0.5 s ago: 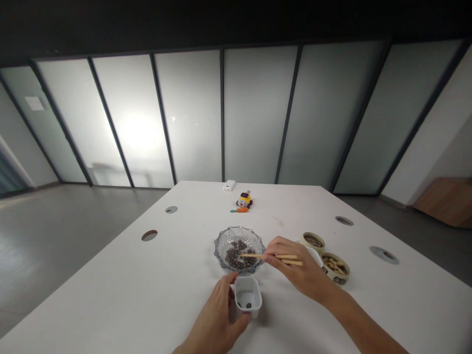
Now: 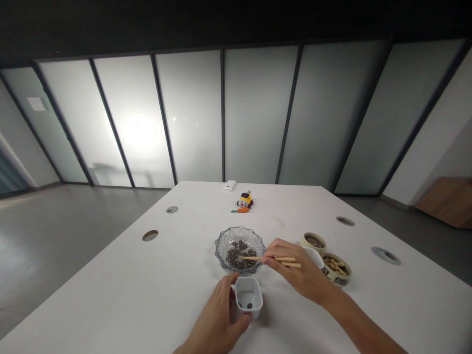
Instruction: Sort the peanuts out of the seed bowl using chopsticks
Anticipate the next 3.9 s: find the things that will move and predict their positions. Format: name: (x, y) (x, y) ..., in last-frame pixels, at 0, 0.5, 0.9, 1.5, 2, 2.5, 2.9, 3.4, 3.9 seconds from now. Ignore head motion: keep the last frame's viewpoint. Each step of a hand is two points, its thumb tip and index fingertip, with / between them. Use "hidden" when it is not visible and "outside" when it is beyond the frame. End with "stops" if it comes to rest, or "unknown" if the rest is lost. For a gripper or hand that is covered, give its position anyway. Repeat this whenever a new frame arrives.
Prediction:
pair of wooden chopsticks: (271, 260) (271, 260) (271, 262) (297, 261) (273, 258) (272, 260) (270, 262) stops
right hand: (261, 257)/(265, 269) (263, 254)/(265, 265) (262, 259)/(265, 271) (290, 246)/(292, 263) (263, 256)/(266, 266) (262, 259)/(266, 270) (260, 263)/(263, 270) (261, 261)/(262, 268) (261, 263)/(262, 273)

